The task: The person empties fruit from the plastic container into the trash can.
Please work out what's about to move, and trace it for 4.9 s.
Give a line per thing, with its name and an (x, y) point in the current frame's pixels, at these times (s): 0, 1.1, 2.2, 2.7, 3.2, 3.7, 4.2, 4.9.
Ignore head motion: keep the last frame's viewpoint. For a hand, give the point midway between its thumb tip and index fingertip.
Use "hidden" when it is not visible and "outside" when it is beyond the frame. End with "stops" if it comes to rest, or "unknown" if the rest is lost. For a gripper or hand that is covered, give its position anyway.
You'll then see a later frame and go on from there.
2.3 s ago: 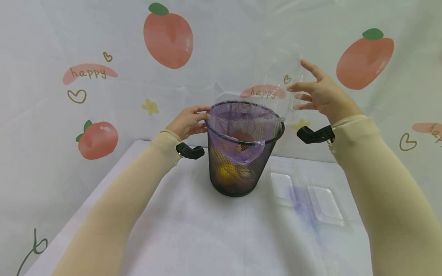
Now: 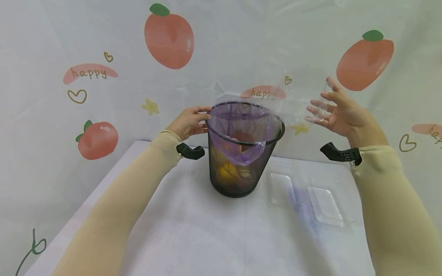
clear plastic container: (305, 100) (317, 126) (316, 170) (304, 196) (289, 220) (268, 240) (258, 242) (257, 238)
right hand: (323, 82) (342, 112) (338, 157) (323, 179) (303, 200) (279, 212) (271, 215) (270, 216)

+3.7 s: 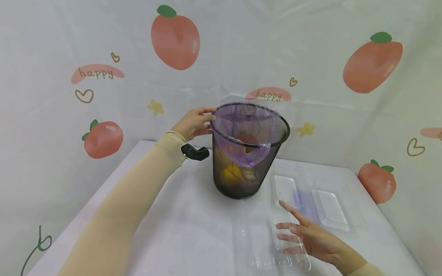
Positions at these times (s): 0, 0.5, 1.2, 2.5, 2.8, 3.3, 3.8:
clear plastic container: (272, 242) (262, 245) (260, 240) stops
right hand: (284, 215) (275, 218) (274, 218) (272, 225) stops

